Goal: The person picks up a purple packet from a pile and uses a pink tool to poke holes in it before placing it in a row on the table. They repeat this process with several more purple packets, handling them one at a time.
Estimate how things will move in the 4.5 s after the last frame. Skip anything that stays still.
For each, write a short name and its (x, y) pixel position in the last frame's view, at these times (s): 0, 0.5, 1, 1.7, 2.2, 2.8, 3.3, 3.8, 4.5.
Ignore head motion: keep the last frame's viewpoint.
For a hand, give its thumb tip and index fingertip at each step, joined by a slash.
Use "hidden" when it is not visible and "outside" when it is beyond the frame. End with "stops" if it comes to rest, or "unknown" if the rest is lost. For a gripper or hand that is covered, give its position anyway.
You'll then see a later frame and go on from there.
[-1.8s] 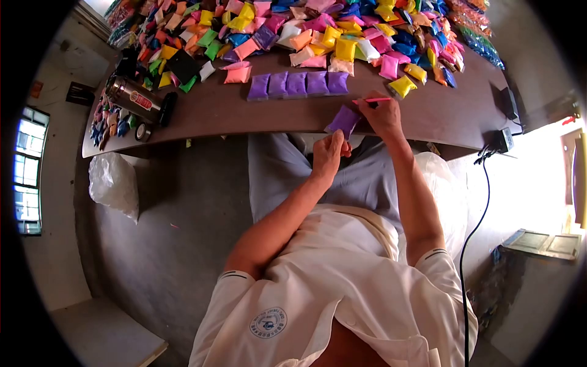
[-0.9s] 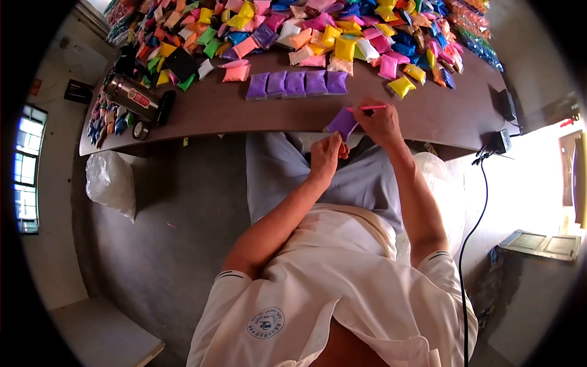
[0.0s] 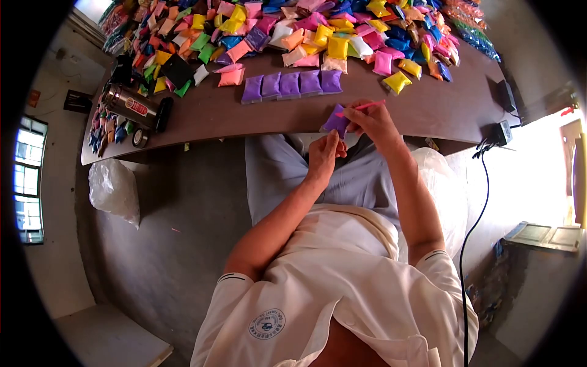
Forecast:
thin pink poking tool: (361, 107) (367, 100) (368, 106) (371, 118) (380, 111) (363, 114) (357, 105) (377, 107) (368, 123)
left hand: (336, 128)/(340, 147) (316, 125)/(333, 145) (323, 122)/(338, 140) (334, 124)/(338, 138) (338, 124)/(343, 141) stops
right hand: (347, 107)/(348, 110) (355, 98)/(352, 101) (357, 104)/(356, 106) (356, 118)/(359, 116) (368, 108)/(371, 108) (355, 112)/(358, 111) (348, 107)/(351, 104) (366, 108)/(369, 107) (359, 124)/(362, 123)

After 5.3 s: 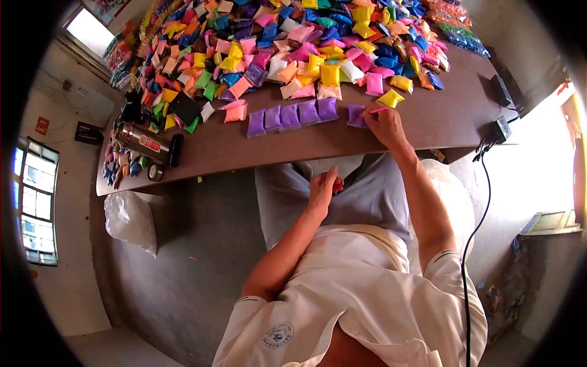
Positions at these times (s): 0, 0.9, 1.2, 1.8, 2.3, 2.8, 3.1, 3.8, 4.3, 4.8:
thin pink poking tool: (374, 111) (369, 105) (369, 100) (418, 90) (352, 35) (321, 32) (344, 41) (388, 96) (407, 121) (397, 145)
purple packet: hidden hidden hidden (315, 35) (315, 35) (311, 37) (322, 40) (363, 99) (379, 123) (369, 149)
dark blue packet: hidden hidden hidden (331, 32) (331, 32) (331, 33) (331, 34) (364, 88) stops
left hand: (335, 165)/(337, 180) (329, 173)/(331, 184) (321, 174)/(322, 185) (329, 169)/(329, 178) (322, 169)/(328, 174) (324, 171)/(328, 174) (324, 170)/(327, 174) (340, 162)/(340, 172) (354, 155)/(356, 169) (364, 150)/(371, 167)
right hand: (367, 111)/(369, 109) (358, 106)/(362, 103) (358, 100)/(360, 97) (408, 86)/(408, 91) (335, 36)/(336, 39) (314, 36)/(317, 33) (334, 41)/(334, 37) (376, 97)/(376, 96) (394, 121)/(395, 120) (382, 147)/(385, 144)

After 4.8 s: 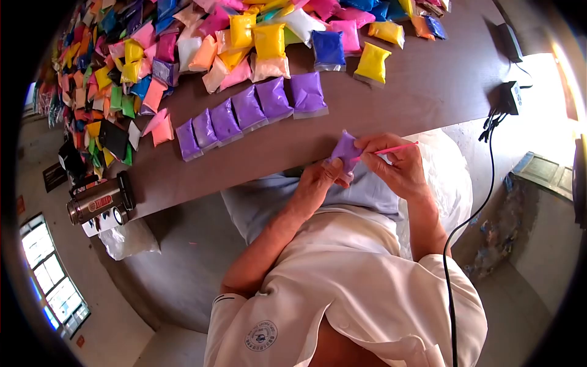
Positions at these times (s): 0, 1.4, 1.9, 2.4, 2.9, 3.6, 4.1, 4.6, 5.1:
thin pink poking tool: (386, 150) (378, 181) (384, 182) (381, 171) (374, 167) (376, 178) (374, 179) (353, 170) (357, 180)
purple packet: (345, 151) (351, 157) (353, 162) (356, 164) (351, 166) (343, 168) (340, 165) (333, 177) (330, 172)
left hand: (337, 160)/(350, 172) (338, 173)/(350, 190) (344, 179)/(351, 196) (349, 181)/(353, 198) (347, 186)/(350, 203) (339, 186)/(343, 205) (335, 183)/(342, 203) (316, 180)/(324, 215) (303, 163)/(329, 197)
right hand: (365, 154)/(368, 150) (348, 161)/(345, 165) (357, 155)/(349, 163) (356, 156)/(351, 159) (348, 156)/(343, 152) (352, 159)/(340, 157) (348, 162)/(336, 154) (340, 170)/(324, 167) (329, 171)/(327, 170)

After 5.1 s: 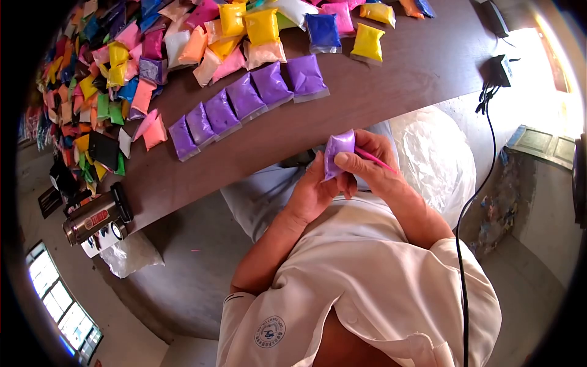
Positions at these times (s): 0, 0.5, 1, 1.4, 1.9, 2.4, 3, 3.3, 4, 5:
thin pink poking tool: (370, 157) (371, 153) (374, 148) (390, 142) (375, 144) (367, 154) (379, 130) (373, 123) (362, 142) (356, 131)
purple packet: (338, 153) (330, 148) (341, 142) (331, 135) stops
left hand: (310, 147)/(341, 180) (307, 146)/(338, 159) (326, 154)/(346, 157) (321, 144)/(337, 161) (327, 141)/(339, 160) (332, 143)/(340, 162) (330, 143)/(337, 164) stops
right hand: (341, 150)/(336, 151) (339, 152)/(337, 129) (347, 139)/(340, 140) (381, 128)/(371, 123) (360, 134)/(358, 131) (351, 140)/(356, 139) (360, 120)/(366, 120) (360, 111)/(364, 112) (344, 134)/(349, 130) (344, 123)/(350, 122)

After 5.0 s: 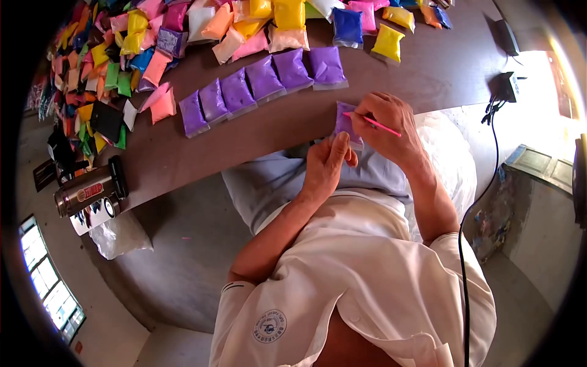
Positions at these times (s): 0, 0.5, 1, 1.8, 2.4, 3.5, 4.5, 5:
thin pink poking tool: (372, 123) (384, 125) (371, 121) (371, 111) (382, 143) (396, 127) (401, 111) (374, 124)
right hand: (361, 114)/(368, 114) (368, 119)/(375, 118) (360, 113)/(367, 113) (356, 106)/(363, 105) (368, 129)/(376, 131) (375, 119)/(382, 119) (377, 103)/(382, 105) (351, 123)/(356, 122)

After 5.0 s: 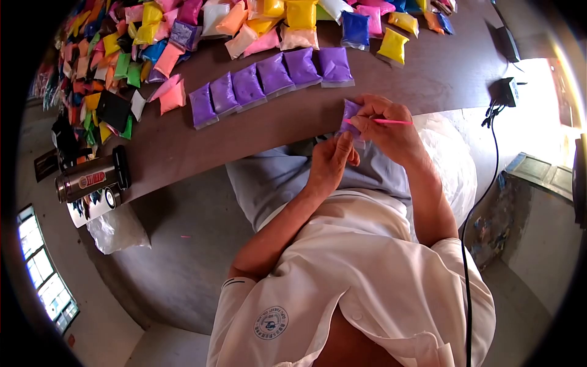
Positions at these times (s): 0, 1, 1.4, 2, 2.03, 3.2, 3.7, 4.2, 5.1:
thin pink poking tool: (379, 121) (404, 120) (386, 131) (394, 126) (387, 129) (391, 111) (380, 111) (379, 116) (373, 114)
right hand: (357, 119)/(361, 118) (386, 112)/(389, 110) (372, 118)/(381, 117) (372, 115)/(381, 115) (370, 116)/(379, 115) (376, 101)/(382, 102) (369, 104)/(373, 103) (368, 108)/(373, 107) (363, 107)/(370, 108)

